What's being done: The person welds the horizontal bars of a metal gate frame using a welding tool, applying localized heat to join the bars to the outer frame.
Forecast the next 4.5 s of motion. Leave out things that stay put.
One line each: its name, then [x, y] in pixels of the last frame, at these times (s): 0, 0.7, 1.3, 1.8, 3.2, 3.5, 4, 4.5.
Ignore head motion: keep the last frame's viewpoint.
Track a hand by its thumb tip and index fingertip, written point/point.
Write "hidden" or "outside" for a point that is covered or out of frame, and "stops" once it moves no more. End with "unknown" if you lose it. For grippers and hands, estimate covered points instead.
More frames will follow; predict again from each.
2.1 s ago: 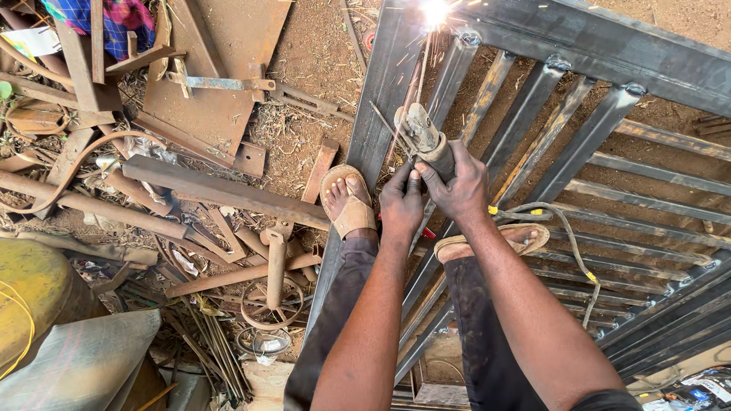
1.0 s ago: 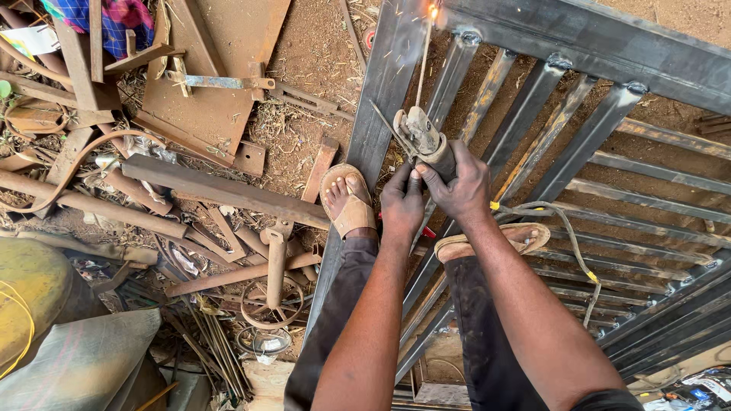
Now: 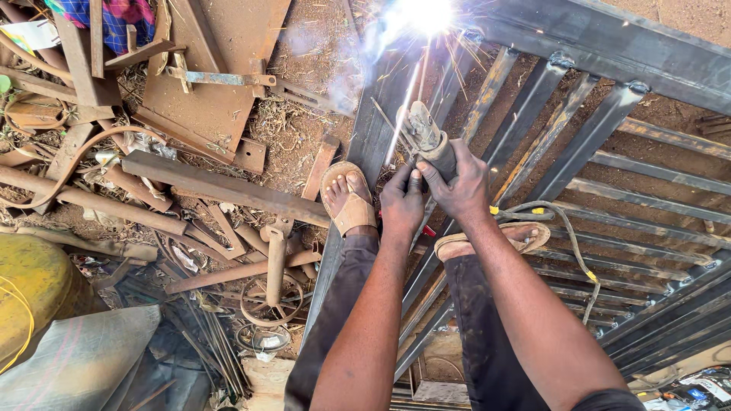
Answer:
welding electrode holder with electrode and cable: [426, 136] [429, 139] [436, 135] [447, 122] [419, 112] [421, 109] [418, 110] [419, 115]
spare thin welding rod: [389, 124] [390, 123] [386, 130] [384, 138] [378, 150] stops
left hand: [418, 173]/[417, 162] [420, 171]/[414, 157] [437, 182]/[425, 162] [455, 174]/[429, 147] [442, 153]/[410, 125] [442, 154]/[408, 129] stops
right hand: [418, 162]/[441, 149] [421, 160]/[443, 143] [429, 168]/[452, 135] [440, 156]/[458, 120] [421, 143]/[436, 120] [421, 142]/[441, 121] [420, 143]/[442, 119] [421, 145]/[436, 117]

